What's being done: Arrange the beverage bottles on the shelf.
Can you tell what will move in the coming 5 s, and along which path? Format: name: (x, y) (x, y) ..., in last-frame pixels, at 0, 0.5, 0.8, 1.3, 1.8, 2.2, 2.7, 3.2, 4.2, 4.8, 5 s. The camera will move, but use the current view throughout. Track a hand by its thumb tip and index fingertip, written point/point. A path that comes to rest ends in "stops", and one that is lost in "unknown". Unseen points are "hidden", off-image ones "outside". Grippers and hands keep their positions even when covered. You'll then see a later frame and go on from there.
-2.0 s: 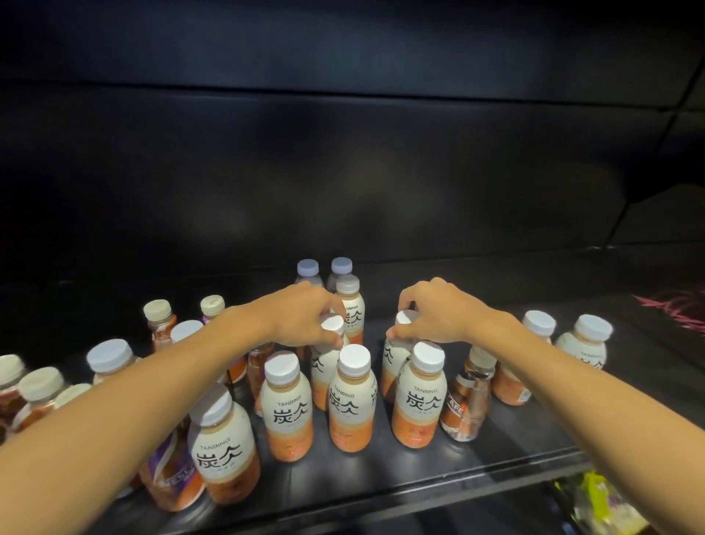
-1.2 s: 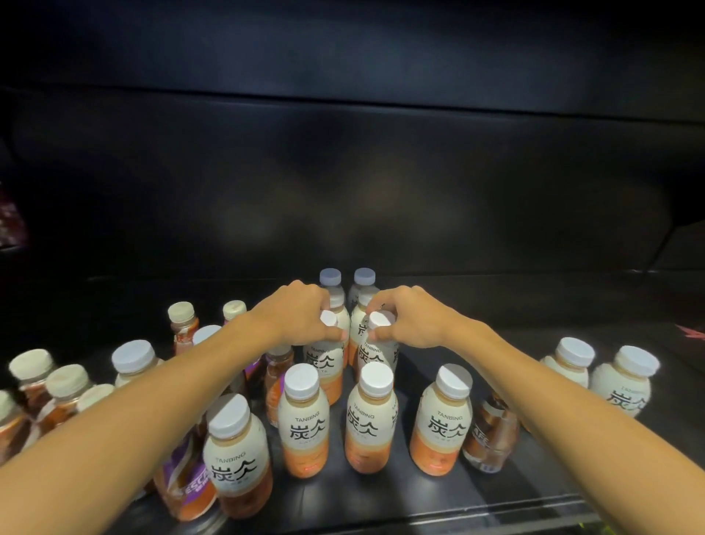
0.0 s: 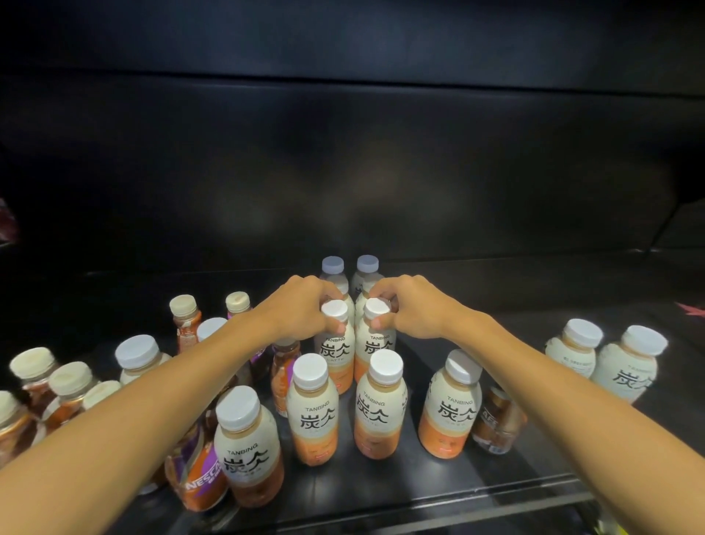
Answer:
white and orange Tanbing bottle: (336, 349) (335, 313) stops
white and orange Tanbing bottle: (313, 411) (313, 411) (313, 411) (320, 405) (334, 390) (336, 386) (336, 386) (338, 401) stops
white and orange Tanbing bottle: (380, 406) (380, 406) (380, 406) (379, 404) (380, 388) stops
white and orange Tanbing bottle: (451, 406) (451, 406) (451, 406) (451, 406) (451, 406) (451, 406) (451, 406) (451, 406) (433, 345) (433, 331) (433, 330)
brown Nescafe bottle: (499, 418) (499, 418) (499, 418) (499, 418) (499, 418) (499, 418) (499, 418) (499, 418) (471, 398) (451, 395) (451, 395)
white and orange Tanbing bottle: (572, 353) (572, 353) (572, 353) (572, 353) (572, 353) (572, 353) (572, 353) (572, 353) (572, 353) (572, 353) (577, 371)
left hand: (344, 327)/(346, 307) (354, 310)/(345, 286) (344, 380)/(336, 347) (328, 385)/(340, 348) (342, 366)/(356, 328) (350, 368)/(353, 326) (359, 366)/(358, 323) (470, 372)/(464, 333) (438, 323)/(438, 301) (429, 312)/(424, 299) (431, 311)/(425, 299)
right hand: (371, 324)/(366, 301) (378, 320)/(385, 299) (371, 366)/(377, 338) (369, 388)/(370, 362) (377, 368)/(365, 325) (379, 363)/(371, 321) (377, 364)/(373, 324) (472, 356)/(478, 335) (469, 388)/(464, 357) (541, 330)/(542, 303) (557, 358)/(552, 329)

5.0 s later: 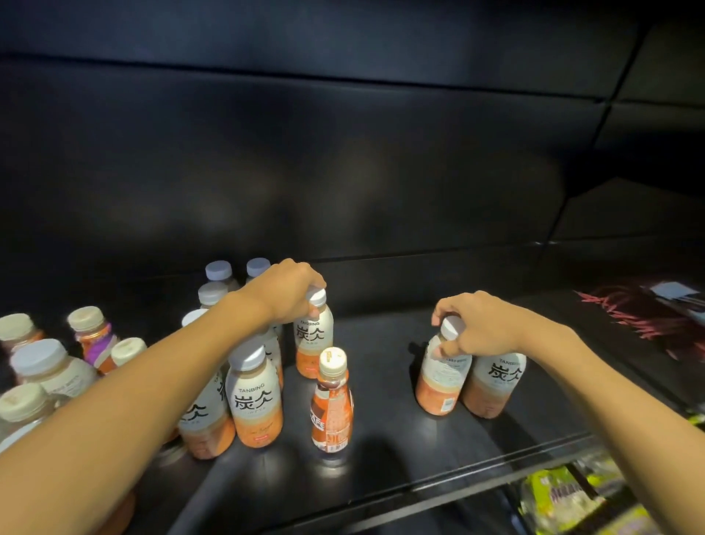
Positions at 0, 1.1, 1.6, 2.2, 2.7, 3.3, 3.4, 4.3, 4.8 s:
white and orange Tanbing bottle: (314, 335) (297, 312) (296, 305) (296, 295) (295, 295) (283, 287) stops
brown Nescafe bottle: (332, 403) (332, 403) (332, 403) (332, 403) (332, 403) (332, 403) (332, 403) (325, 406) (279, 432)
white and orange Tanbing bottle: (443, 370) (361, 315) (339, 298) (324, 286) stops
white and orange Tanbing bottle: (493, 378) (493, 378) (493, 378) (493, 378) (493, 378) (493, 378) (493, 378) (378, 339) (326, 320)
left hand: (317, 314)/(303, 303) (305, 286)/(297, 280) (306, 280)/(299, 269) (302, 272)/(300, 256) (303, 273)/(301, 255) (354, 274)/(349, 268) (362, 284)/(356, 283) (327, 373)/(318, 374) (277, 392)/(280, 385)
right hand: (434, 356)/(435, 327) (354, 297)/(369, 281) (340, 280)/(333, 264) (332, 272)/(318, 254) (328, 272)/(324, 251) (398, 280)/(419, 273) (433, 298)/(466, 296) (373, 320)/(377, 303) (322, 300)/(319, 274)

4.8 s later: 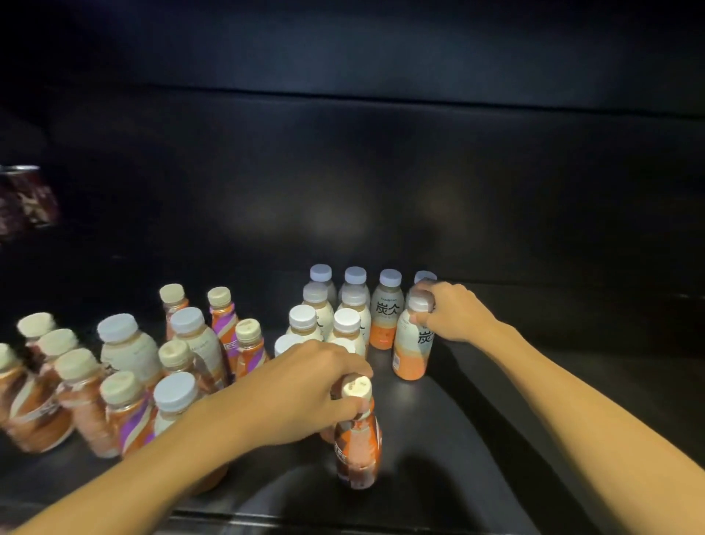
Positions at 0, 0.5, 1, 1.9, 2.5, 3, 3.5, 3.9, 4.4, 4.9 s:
brown Nescafe bottle: (357, 436) (289, 441) (237, 446) (208, 384) (214, 334) (216, 304) (207, 293) (204, 282) (166, 278) (166, 278)
white and orange Tanbing bottle: (414, 338) (387, 335) (387, 301) stops
purple and orange Nescafe bottle: (250, 347) (250, 347) (245, 343) (254, 359) (268, 332) (268, 314) (268, 306) (270, 300) (266, 305) (266, 305)
left hand: (368, 397)/(370, 391) (299, 399)/(311, 381) (250, 397)/(258, 378) (231, 338)/(238, 326) (241, 301)/(247, 293) (244, 288)/(267, 277) (255, 284)/(270, 264) (256, 276)/(272, 262) (250, 265)/(255, 253) (186, 302)/(177, 298)
right hand: (412, 317)/(411, 291) (391, 304)/(392, 281) (237, 345)/(233, 314) (257, 329)/(243, 308) (276, 306)/(266, 286) (276, 292)/(274, 273) (278, 285)/(282, 267) (281, 278)/(285, 263) (268, 272)/(278, 250) (201, 285)/(202, 267)

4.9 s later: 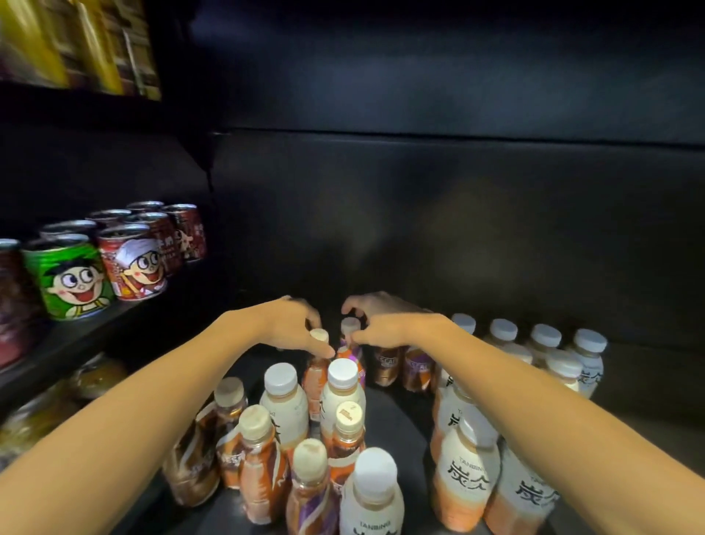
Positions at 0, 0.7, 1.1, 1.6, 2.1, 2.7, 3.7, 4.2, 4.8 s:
brown Nescafe bottle: (317, 375) (365, 372) (386, 372) (388, 373) (386, 372) (395, 373) stops
purple and orange Nescafe bottle: (350, 349) (402, 380) (420, 378) (420, 378) (419, 379) (425, 373) stops
white and orange Tanbing bottle: (284, 406) (284, 406) (284, 406) (284, 406) (284, 406) (284, 406) (308, 375) (473, 415) outside
white and orange Tanbing bottle: (343, 393) (343, 393) (343, 393) (343, 393) (343, 393) (343, 393) (367, 365) (541, 375) outside
left hand: (335, 351)/(319, 344) (372, 344)/(353, 341) (405, 344)/(375, 338) (396, 343)/(393, 331) (399, 341)/(390, 328) (366, 333)/(348, 334) (326, 326)/(327, 293) (479, 287)/(456, 250) outside
right hand: (347, 333)/(341, 311) (399, 348)/(407, 336) (417, 347)/(431, 340) (416, 344)/(424, 340) (414, 344)/(425, 340) (365, 328)/(374, 317) (358, 324)/(356, 304) (531, 280)/(533, 259) outside

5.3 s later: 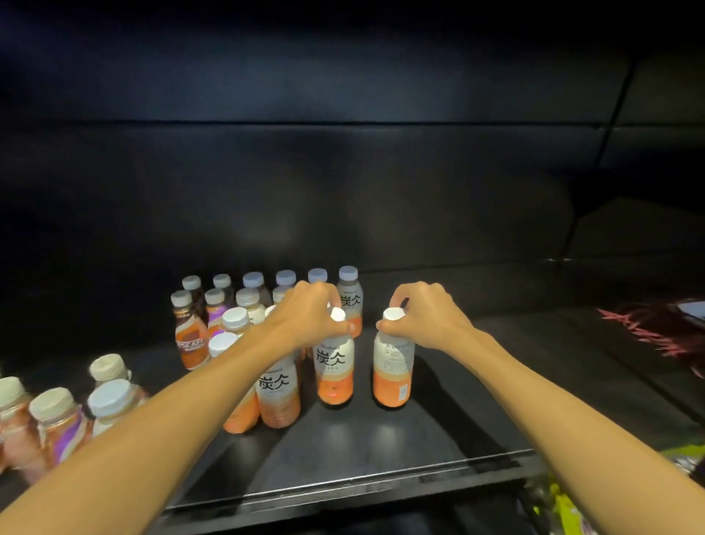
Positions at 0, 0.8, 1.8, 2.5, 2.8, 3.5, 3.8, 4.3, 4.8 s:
white and orange Tanbing bottle: (334, 360) (320, 347) (320, 347) (318, 344) (315, 327) stops
white and orange Tanbing bottle: (393, 360) (372, 333) (352, 322) (352, 321) (351, 311) stops
purple and orange Nescafe bottle: (62, 425) (62, 425) (62, 425) (62, 425) (62, 425) (62, 425) (62, 425) (48, 454) (80, 412)
brown Nescafe bottle: (111, 371) (111, 371) (111, 371) (111, 371) (111, 371) (111, 371) (111, 371) (100, 381) (133, 360)
left hand: (355, 326)/(335, 316) (337, 323)/(322, 300) (324, 328)/(326, 297) (325, 318)/(317, 302) (276, 287)/(261, 295) (14, 345)/(14, 365) outside (69, 406)/(66, 391) (97, 371)/(95, 362)
right hand: (381, 325)/(394, 313) (374, 308)/(359, 294) (349, 300)/(343, 280) (347, 290)/(344, 272) (318, 281)/(326, 273) (153, 332)/(176, 314) (59, 381)/(106, 339) (86, 380)/(99, 356) (137, 347)/(145, 349)

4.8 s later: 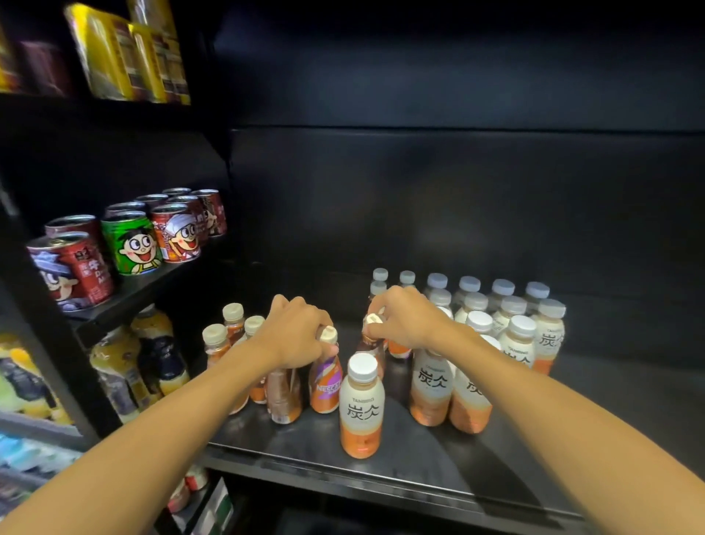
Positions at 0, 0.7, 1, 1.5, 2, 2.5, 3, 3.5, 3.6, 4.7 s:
purple and orange Nescafe bottle: (325, 373) (362, 341) (362, 338) (364, 337) (335, 343) (342, 353) (341, 353) (371, 346) (383, 354) (396, 341)
brown Nescafe bottle: (372, 339) (395, 344) (393, 336) (388, 337) (365, 328) (356, 324) stops
brown Nescafe bottle: (283, 393) (283, 393) (283, 393) (283, 393) (283, 393) (283, 393) (282, 379) (306, 377) (323, 374) (361, 351)
left hand: (338, 341)/(332, 332) (372, 319)/(371, 310) (370, 316)/(376, 304) (372, 313)/(378, 302) (337, 320)/(348, 307) (346, 329)/(358, 313) (291, 366)/(302, 342) (309, 359)/(325, 346) (323, 356)/(339, 345) (365, 333)/(379, 313)
right hand: (369, 328)/(376, 331) (398, 315)/(408, 316) (397, 310)/(400, 308) (396, 315)/(392, 308) (378, 306)/(374, 307) (367, 308)/(359, 287) (331, 333)/(335, 319) (361, 335)/(373, 332) (372, 334)/(382, 328) (396, 320)/(393, 305)

